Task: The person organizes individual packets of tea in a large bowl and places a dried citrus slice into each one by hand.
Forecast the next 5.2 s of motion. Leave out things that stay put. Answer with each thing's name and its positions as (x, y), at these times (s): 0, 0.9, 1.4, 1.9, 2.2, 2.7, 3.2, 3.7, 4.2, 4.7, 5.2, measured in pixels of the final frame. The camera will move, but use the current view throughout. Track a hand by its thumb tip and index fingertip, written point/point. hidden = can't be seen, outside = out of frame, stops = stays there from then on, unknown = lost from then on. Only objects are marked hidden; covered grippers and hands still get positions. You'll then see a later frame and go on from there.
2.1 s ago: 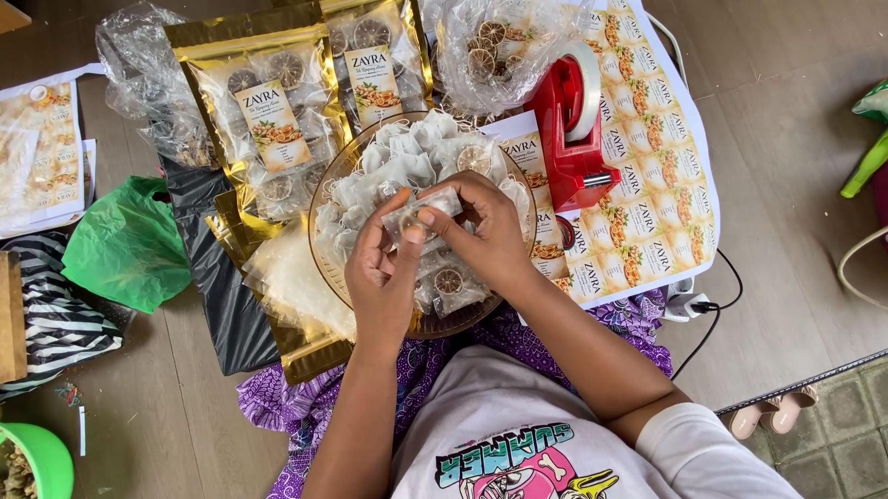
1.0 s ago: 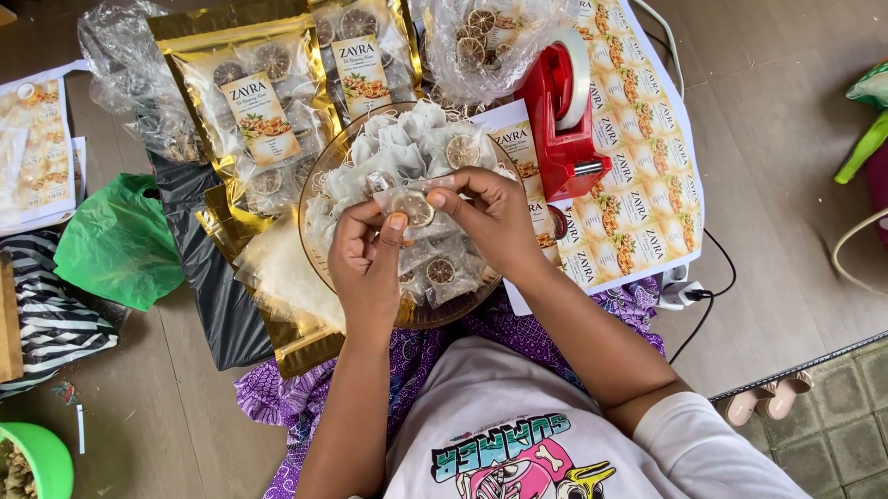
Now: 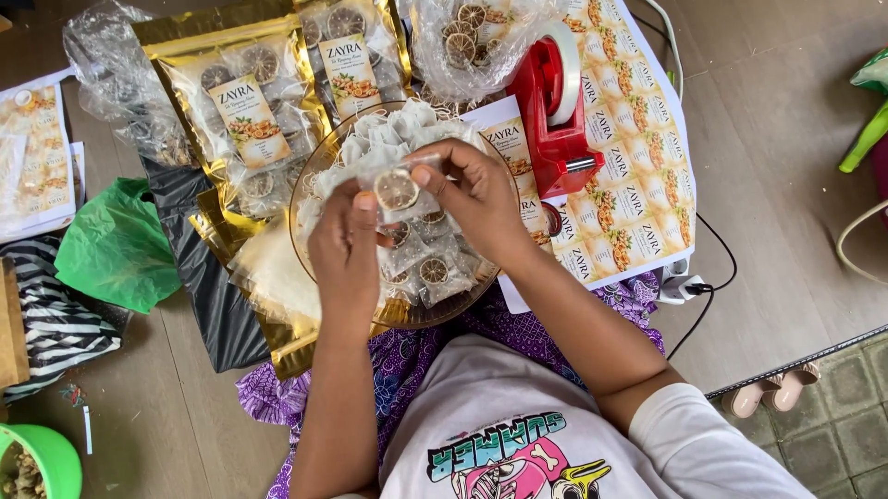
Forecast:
tea packet with citrus slice: (397, 190) (402, 135) (372, 160) stops
tea packet with citrus slice: hidden (376, 193) (372, 205) (401, 222) (347, 199) (314, 194) (362, 197) (355, 192) stops
tea packet with citrus slice: hidden hidden hidden hidden (446, 159) (444, 157) (442, 156) (403, 186) (395, 209) (393, 213) (402, 212)
left hand: (362, 191)/(370, 181) (366, 204)/(339, 201) (360, 213)/(345, 208) (397, 231)/(380, 232) (339, 204)/(279, 178) (310, 208)/(291, 172) (357, 208)/(339, 159) (404, 213)/(394, 210) (363, 209)/(374, 237) (359, 210)/(364, 227) (357, 213)/(376, 226)
right hand: (418, 170)/(413, 160) (436, 125)/(433, 115) (414, 157)/(397, 119) (414, 196)/(419, 207) (455, 133)/(444, 107) (397, 161)/(412, 146) (453, 159)/(453, 146) (401, 197)/(403, 148) (409, 208)/(420, 193) (410, 212)/(420, 193) (423, 199)/(425, 188)

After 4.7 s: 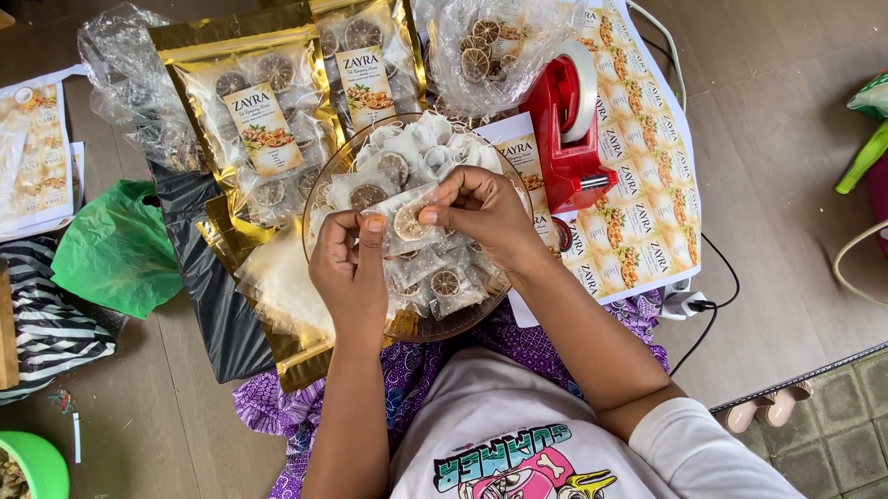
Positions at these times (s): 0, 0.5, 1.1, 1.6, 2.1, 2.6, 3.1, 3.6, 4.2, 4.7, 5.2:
tea packet with citrus slice: (368, 198) (368, 198) (368, 198) (362, 203) (365, 206) hidden hidden hidden (378, 236) stops
tea packet with citrus slice: (412, 222) (423, 221) (418, 179) (419, 174) (433, 172) stops
tea packet with citrus slice: (443, 222) (443, 222) (443, 222) (443, 222) (443, 222) (435, 232) (427, 227) (419, 223) (431, 219) (437, 233) (437, 233)
tea packet with citrus slice: (481, 238) (481, 238) (481, 238) (481, 238) (481, 238) (481, 238) (481, 238) (481, 238) (481, 238) (485, 230) (425, 214)
left hand: (373, 217)/(377, 234) (371, 220)/(389, 233) (355, 207)/(352, 198) (375, 210)/(369, 191) (371, 210)/(366, 192) (400, 219)/(414, 201) (406, 216)/(397, 240) (398, 210)/(398, 219) (358, 212)/(346, 188) (410, 217)/(417, 209) (417, 218)/(410, 215)
right hand: (421, 221)/(432, 202) (435, 207)/(437, 197) (437, 172)/(444, 157) (447, 159)/(447, 134) (462, 209)/(467, 200) (442, 235)/(462, 212) (451, 209)/(457, 207) (433, 205)/(438, 182) (441, 204)/(440, 179) (484, 235)/(499, 215) (454, 206)/(446, 165)

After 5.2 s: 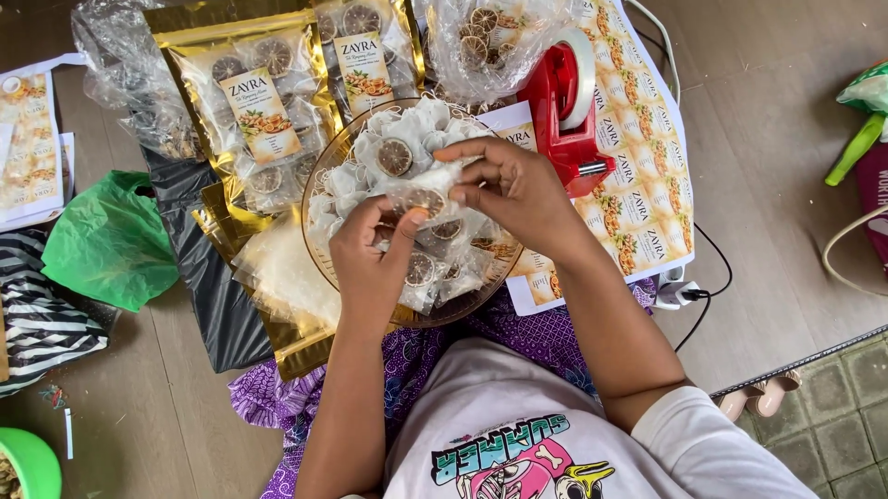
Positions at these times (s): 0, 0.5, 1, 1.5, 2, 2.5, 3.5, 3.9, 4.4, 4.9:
tea packet with citrus slice: (435, 154) (435, 154) (435, 154) (457, 163) (464, 153) (426, 199) (467, 178) stops
tea packet with citrus slice: (447, 226) (447, 226) (460, 203) (431, 225) stops
tea packet with citrus slice: (423, 202) (394, 188) (398, 188) stops
tea packet with citrus slice: (419, 269) (419, 269) (419, 269) (419, 269) (419, 269) (419, 269) (419, 269) (377, 265) (432, 255) (440, 264)
tea packet with citrus slice: (451, 272) (451, 272) (451, 272) (451, 272) (451, 272) (451, 272) (451, 272) (455, 264) (477, 209) (473, 220)
left hand: (415, 206)/(408, 204) (385, 198)/(349, 162) (384, 199)/(342, 156) (342, 216)/(311, 156) (430, 215)/(400, 173) (394, 207)/(404, 220) (417, 290)/(406, 250) (397, 269)/(378, 250) (454, 264)/(428, 232) (398, 276)/(371, 239)
right hand: (453, 195)/(444, 152) (458, 221)/(460, 201) (477, 178)/(459, 176) (455, 161)/(440, 129) (458, 162)/(490, 63) (433, 196)/(443, 128) (449, 220)/(450, 211) (457, 273)/(458, 249) (481, 205)/(479, 177) (481, 217)/(473, 188)

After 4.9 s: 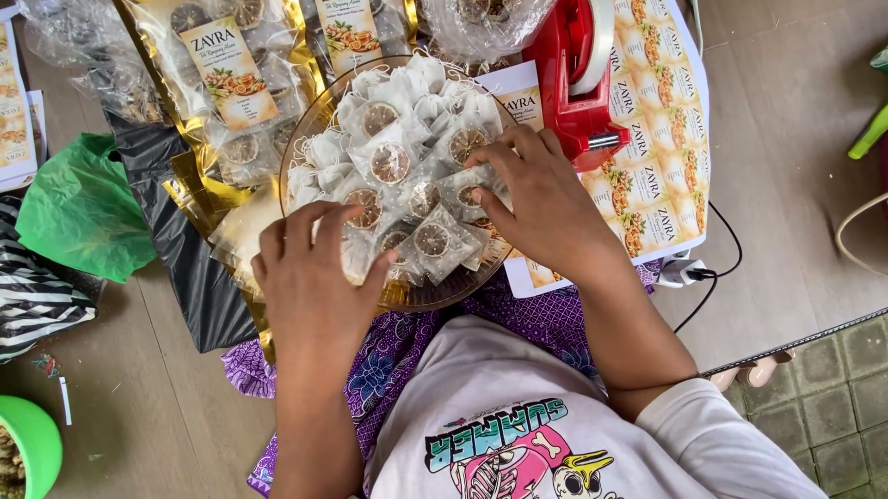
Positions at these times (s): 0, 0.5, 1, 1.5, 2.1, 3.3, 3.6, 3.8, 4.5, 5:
left hand: (390, 255)/(360, 214) (381, 250)/(370, 208) (381, 252)/(370, 211) (441, 243)/(432, 206) (431, 230)/(425, 189) (399, 241)/(371, 175) (439, 253)/(410, 174) (447, 256)/(416, 169) (387, 220)/(339, 156) (348, 181)/(365, 130)
right hand: (480, 192)/(473, 160) (466, 206)/(447, 171) (465, 209)/(446, 170) (467, 199)/(453, 131) (457, 198)/(449, 129) (468, 182)/(446, 138) (467, 184)/(443, 141) (468, 191)/(451, 137) (496, 187)/(496, 105) (469, 207)/(444, 160)

